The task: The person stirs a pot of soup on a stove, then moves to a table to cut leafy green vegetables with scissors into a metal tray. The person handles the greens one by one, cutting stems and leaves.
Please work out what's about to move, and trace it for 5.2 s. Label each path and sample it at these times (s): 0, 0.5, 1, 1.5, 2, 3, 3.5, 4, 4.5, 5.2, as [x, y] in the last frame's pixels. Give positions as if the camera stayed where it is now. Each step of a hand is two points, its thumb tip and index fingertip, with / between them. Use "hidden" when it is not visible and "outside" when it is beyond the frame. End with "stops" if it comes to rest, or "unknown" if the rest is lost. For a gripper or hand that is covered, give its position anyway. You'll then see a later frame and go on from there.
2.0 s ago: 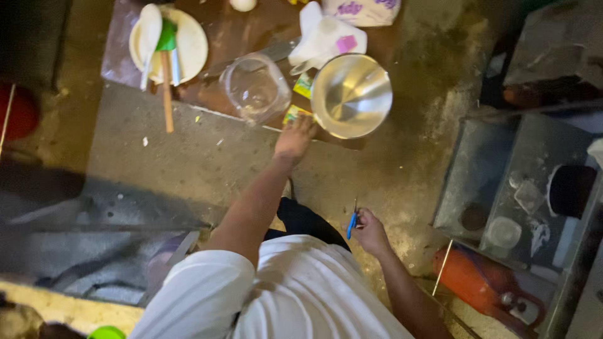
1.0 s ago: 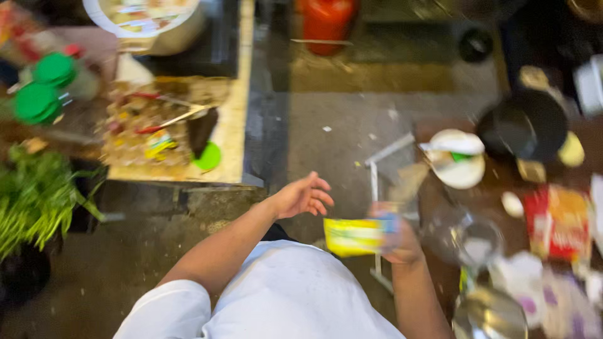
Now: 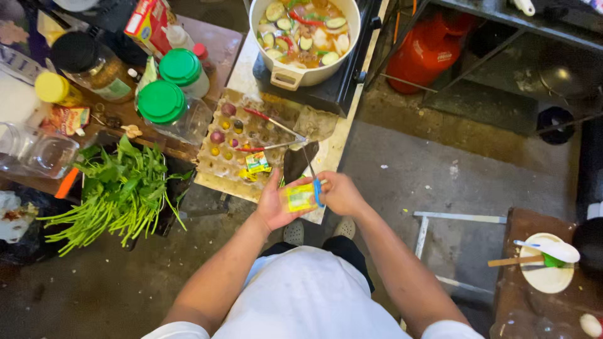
blue-handled scissors: [315, 183] [314, 198] [303, 184] [316, 190] [336, 200] [311, 185] [302, 175] stops
yellow seasoning packet: [301, 198] [275, 159] [285, 171] [247, 103] outside outside outside outside stops
left hand: [275, 171]/[308, 181] [281, 162]/[279, 155] [291, 175]/[290, 170] [227, 99]/[233, 98] [288, 6]/[279, 2] [281, 10]/[280, 10] [256, 16]/[267, 2] [257, 15]/outside [252, 19]/[253, 5] [263, 15]/[265, 3]
right hand: [313, 200]/[313, 186] [310, 205]/[308, 191] [299, 194]/[299, 187] [312, 194]/[309, 193] [332, 206]/[332, 201] [308, 200]/[315, 188] [301, 160]/[305, 162] [282, 9]/outside [276, 5]/outside [270, 16]/outside

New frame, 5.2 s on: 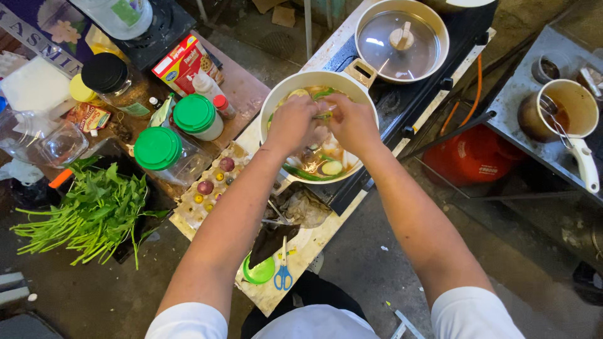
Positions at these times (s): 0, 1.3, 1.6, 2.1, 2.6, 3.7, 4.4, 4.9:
yellow seasoning packet: [323, 115] hidden [261, 143] [241, 242] [151, 252] stops
green spatula with wooden handle: outside outside outside outside outside outside [336, 184] [311, 153]
left hand: [318, 120]/[325, 110] [325, 129]/[321, 125] [257, 149]/[257, 130] [238, 240]/[234, 224] [315, 326]/[328, 323] [353, 338]/[359, 330] [302, 267]/[302, 258] [252, 261]/[253, 255]
right hand: [324, 121]/[328, 99] [372, 215]/[386, 194] [359, 263]/[370, 244] [289, 326]/[294, 307] outside outside [370, 168]/[364, 163] [330, 140]/[325, 138]

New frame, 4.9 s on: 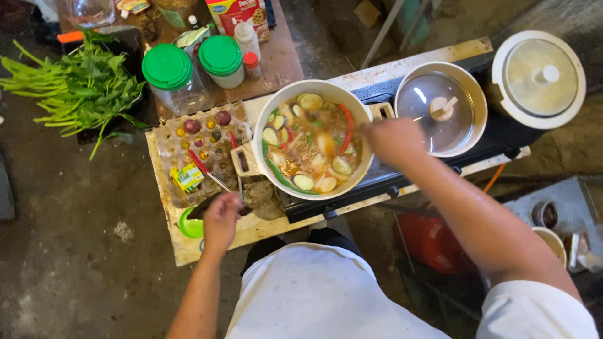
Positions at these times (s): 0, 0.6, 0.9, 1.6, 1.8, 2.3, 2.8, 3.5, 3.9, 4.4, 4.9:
green spatula with wooden handle: [356, 135] [349, 141] [335, 111] [305, 55] [299, 82] [337, 120] [296, 77] [315, 139] [270, 125] [292, 84] [294, 126]
left hand: [236, 199]/[239, 195] [217, 179]/[209, 169] [220, 195]/[217, 188] [202, 136]/[187, 126] [208, 127]/[190, 115] [213, 135]/[198, 124] [210, 169]/[203, 161] [214, 176]/[209, 168] [224, 180]/[220, 173] [223, 184]/[221, 179] [220, 184]/[219, 179]
right hand: [370, 137]/[367, 133] [380, 147]/[373, 142] [356, 117]/[345, 113] [294, 41]/[298, 53] [296, 78]/[297, 91] [335, 138]/[336, 135] [299, 88]/[299, 84] [317, 153]/[316, 149] [273, 142]/[273, 140] [291, 92]/[296, 87] [292, 145]/[295, 141]

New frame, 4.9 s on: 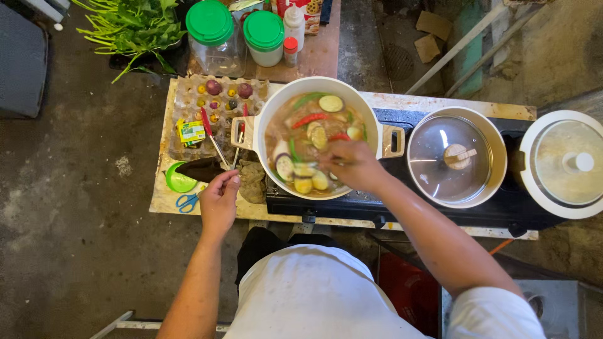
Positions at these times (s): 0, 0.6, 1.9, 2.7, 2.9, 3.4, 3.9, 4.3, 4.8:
green spatula with wooden handle: [328, 157] [338, 193] [325, 166] [354, 89] [331, 114] [366, 131] [353, 89] [307, 162] [389, 104]
left hand: [237, 179]/[237, 173] [237, 180]/[237, 174] [237, 181]/[237, 176] [233, 185]/[234, 178] [232, 185]/[233, 179] [232, 182]/[232, 176] [231, 183]/[231, 176] [231, 181]/[233, 175] [239, 153]/[233, 137]
right hand: [319, 166]/[323, 163] [340, 198]/[339, 194] [320, 172]/[320, 169] [348, 92]/[354, 88] [326, 122]/[328, 119] [370, 134]/[373, 131] [346, 92]/[353, 89] [310, 168]/[307, 165] [384, 102]/[391, 101]

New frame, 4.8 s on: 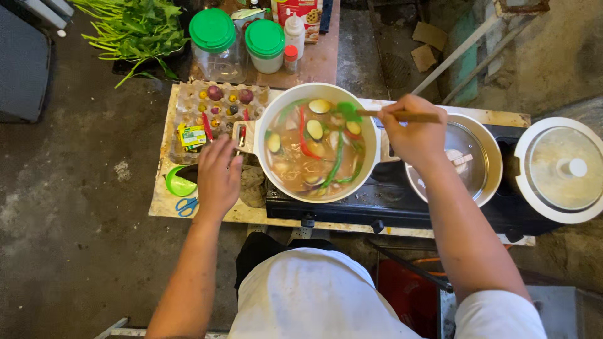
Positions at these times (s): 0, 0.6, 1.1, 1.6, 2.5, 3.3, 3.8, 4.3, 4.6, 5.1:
green spatula with wooden handle: [386, 114] [330, 125] [347, 167] [371, 104] [382, 142] [330, 133] [364, 173] [326, 175] [334, 137] [368, 89]
right hand: [381, 112]/[388, 112] [326, 127]/[328, 126] [353, 171]/[347, 168] [366, 103]/[370, 103] [382, 143]/[385, 142] [323, 126]/[329, 126] [360, 180]/[360, 176] [329, 183]/[325, 180] [334, 146]/[330, 139] [361, 91]/[366, 88]

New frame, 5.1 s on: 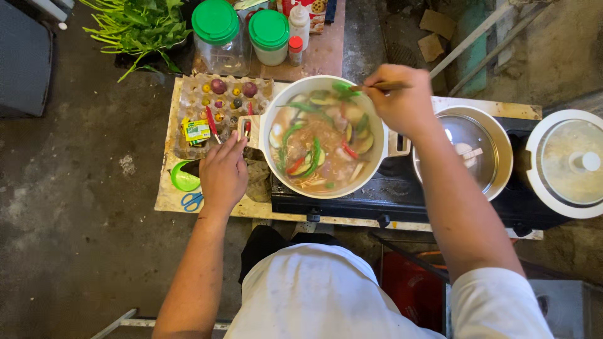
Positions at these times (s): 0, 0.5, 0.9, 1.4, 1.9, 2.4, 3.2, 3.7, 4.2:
green spatula with wooden handle: [371, 88] [337, 132] [360, 171] [354, 157] [369, 196] [336, 203] [258, 163] [272, 136] [266, 155]
left hand: [240, 159]/[244, 140] [239, 160]/[244, 140] [240, 158]/[246, 139] [242, 156]/[248, 138] [240, 153]/[247, 136] [238, 154]/[246, 137] [120, 275]/[111, 248] [70, 242]/[71, 222] [35, 86]/[43, 72]
right hand: [364, 90]/[369, 87] [330, 130]/[330, 130] [355, 171]/[356, 168] [357, 164]/[357, 161] [369, 208]/[373, 208] [338, 227]/[339, 220] [241, 195]/[231, 182] [246, 162]/[238, 144] [161, 100]/[166, 90]

